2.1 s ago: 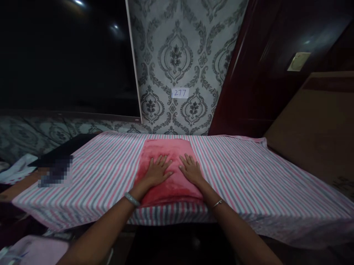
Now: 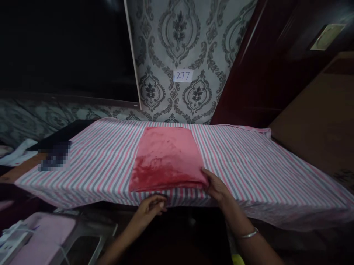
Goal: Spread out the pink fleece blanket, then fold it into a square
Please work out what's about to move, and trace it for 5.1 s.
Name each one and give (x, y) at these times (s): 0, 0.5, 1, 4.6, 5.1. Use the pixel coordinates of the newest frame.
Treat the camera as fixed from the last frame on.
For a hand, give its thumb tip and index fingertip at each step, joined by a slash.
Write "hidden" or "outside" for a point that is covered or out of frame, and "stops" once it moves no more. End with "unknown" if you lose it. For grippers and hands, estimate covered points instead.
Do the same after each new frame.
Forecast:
pink fleece blanket: (168, 158) (164, 158) (159, 170) (159, 176) (159, 170)
left hand: (164, 201)/(165, 202) (140, 174)/(154, 166) (145, 178)/(140, 171) (136, 164)/(137, 163) (136, 156)/(137, 152)
right hand: (198, 168)/(193, 167) (192, 170)/(189, 166) (196, 187)/(187, 194) (201, 149)/(201, 151) (201, 146)/(201, 149)

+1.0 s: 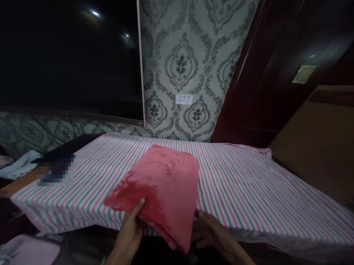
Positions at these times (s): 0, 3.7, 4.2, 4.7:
pink fleece blanket: (160, 189) (160, 196) (161, 189) (179, 191)
left hand: (146, 197)/(141, 189) (137, 182)/(138, 180) (138, 173)/(140, 168) (163, 152)/(164, 151)
right hand: (199, 210)/(189, 219) (203, 168)/(203, 170) (203, 165)/(203, 169) (224, 195)/(224, 185)

